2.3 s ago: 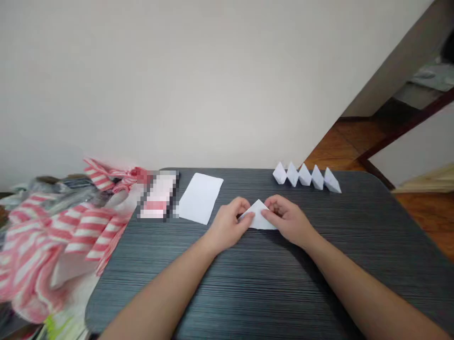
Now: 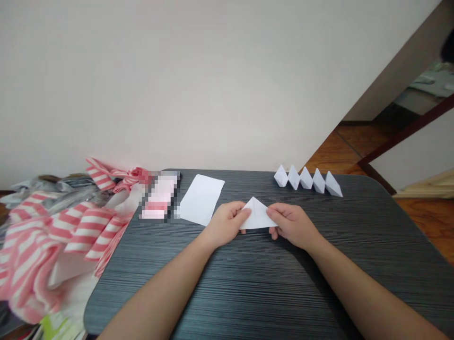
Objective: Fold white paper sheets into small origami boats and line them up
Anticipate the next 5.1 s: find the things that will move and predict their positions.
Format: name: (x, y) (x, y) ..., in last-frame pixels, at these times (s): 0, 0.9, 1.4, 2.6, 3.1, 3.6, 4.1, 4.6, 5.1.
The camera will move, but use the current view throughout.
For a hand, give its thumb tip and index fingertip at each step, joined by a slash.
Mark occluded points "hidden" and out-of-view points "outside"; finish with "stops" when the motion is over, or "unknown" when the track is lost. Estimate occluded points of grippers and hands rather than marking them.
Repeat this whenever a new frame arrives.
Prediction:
left hand: (252, 210)/(254, 218) (255, 217)/(255, 217) (260, 223)/(259, 209) (257, 219)/(259, 214) (257, 221)/(258, 214) (257, 221)/(259, 214) (255, 217)/(255, 214) (252, 212)/(251, 212) (250, 208)/(248, 206)
right hand: (267, 212)/(265, 221) (265, 224)/(260, 225) (265, 217)/(263, 220) (264, 216)/(261, 207) (263, 220)/(266, 232) (261, 224)/(264, 230) (262, 221)/(265, 229) (264, 218)/(265, 229) (266, 214)/(269, 225)

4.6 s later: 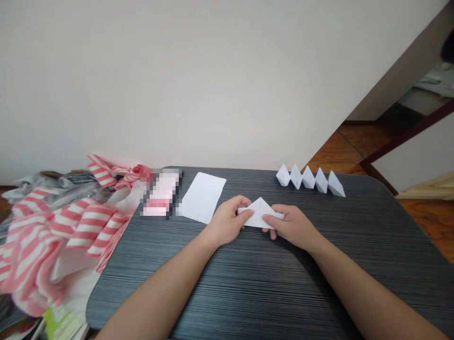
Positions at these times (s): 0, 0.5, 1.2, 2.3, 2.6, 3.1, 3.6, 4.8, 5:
partly folded white paper: (260, 213) (258, 209) (258, 205) (257, 204) (257, 204) (258, 209) (263, 213) (258, 213) (258, 212)
left hand: (253, 210)/(252, 211) (251, 206)/(249, 205) (248, 203)/(247, 203) (244, 200)/(246, 202) (245, 200)/(245, 198) (247, 203)/(246, 196) (256, 214)/(256, 203) (254, 211)/(255, 213) (254, 210)/(256, 212)
right hand: (265, 217)/(266, 228) (267, 212)/(270, 223) (270, 208)/(272, 220) (273, 206)/(274, 218) (271, 207)/(277, 216) (274, 210)/(268, 194) (273, 209)/(270, 208) (268, 212)/(262, 206) (269, 211)/(264, 207)

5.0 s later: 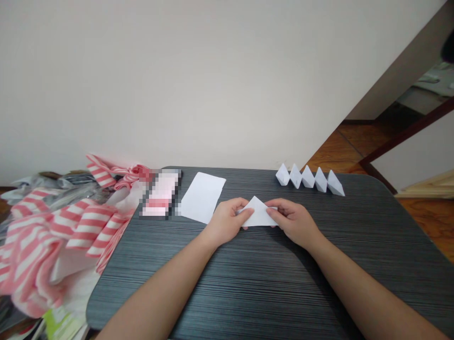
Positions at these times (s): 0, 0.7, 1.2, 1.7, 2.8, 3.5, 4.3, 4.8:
partly folded white paper: (258, 212) (258, 217) (252, 213) (252, 213) (254, 206) (254, 204) stops
left hand: (254, 210)/(256, 212) (256, 214)/(258, 216) (250, 208)/(253, 209) (250, 209)/(252, 210) (260, 228)/(254, 212) (251, 212)/(255, 216) (247, 206)/(246, 207) (249, 204)/(245, 204)
right hand: (268, 211)/(263, 207) (268, 213)/(261, 210) (273, 211)/(261, 209) (265, 223)/(252, 216) (268, 213)/(260, 213) (268, 215)/(260, 213) (269, 207)/(270, 207) (269, 205)/(269, 200)

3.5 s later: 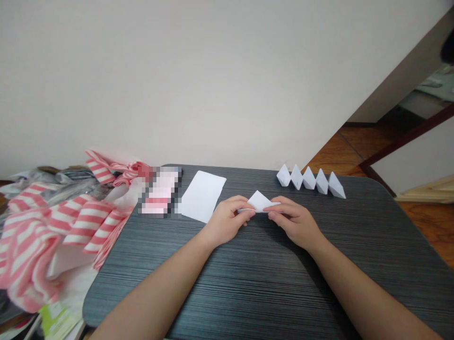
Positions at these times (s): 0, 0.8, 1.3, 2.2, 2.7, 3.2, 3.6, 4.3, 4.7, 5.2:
left hand: (254, 211)/(258, 215) (250, 205)/(248, 207) (252, 204)/(248, 203) (254, 206)/(254, 196) (255, 206)/(255, 205) (260, 209)/(258, 208) (262, 211)/(265, 217) (262, 210)/(263, 219) stops
right hand: (271, 214)/(263, 212) (273, 207)/(273, 207) (272, 205)/(272, 200) (269, 207)/(266, 200) (269, 206)/(265, 198) (266, 210)/(267, 215) (267, 210)/(266, 214) (266, 209)/(267, 216) (265, 210)/(267, 218) (267, 208)/(268, 218)

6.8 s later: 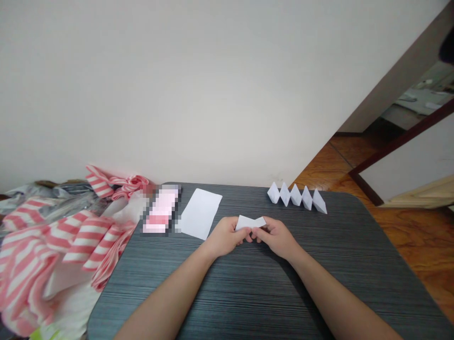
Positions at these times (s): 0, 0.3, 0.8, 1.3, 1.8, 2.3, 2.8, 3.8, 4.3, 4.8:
partly folded white paper: (248, 223) (250, 221) (252, 222) (253, 219) (257, 219) (258, 219) (258, 220) (254, 219) (253, 223) (251, 224)
left hand: (250, 229)/(253, 236) (252, 228)/(254, 235) (252, 228)/(253, 236) (250, 226)/(250, 237) (246, 221)/(248, 230) (247, 223)/(249, 232) (250, 226)/(248, 235) (252, 227)/(252, 220) (253, 229)/(249, 224) (250, 226)/(248, 226)

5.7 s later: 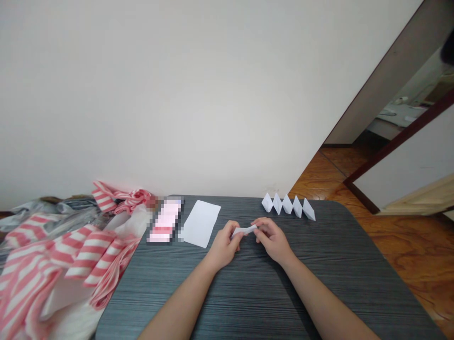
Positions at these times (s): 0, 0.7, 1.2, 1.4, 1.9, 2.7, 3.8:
left hand: (242, 233)/(241, 232) (244, 236)/(246, 235) (245, 236)/(247, 242) (245, 235)/(246, 241) (242, 233)/(243, 237) (242, 235)/(248, 237) (244, 236)/(250, 239)
right hand: (256, 231)/(256, 226) (255, 233)/(252, 235) (254, 233)/(251, 233) (255, 232)/(253, 231) (256, 233)/(251, 227) (253, 235)/(249, 234) (254, 232)/(250, 236)

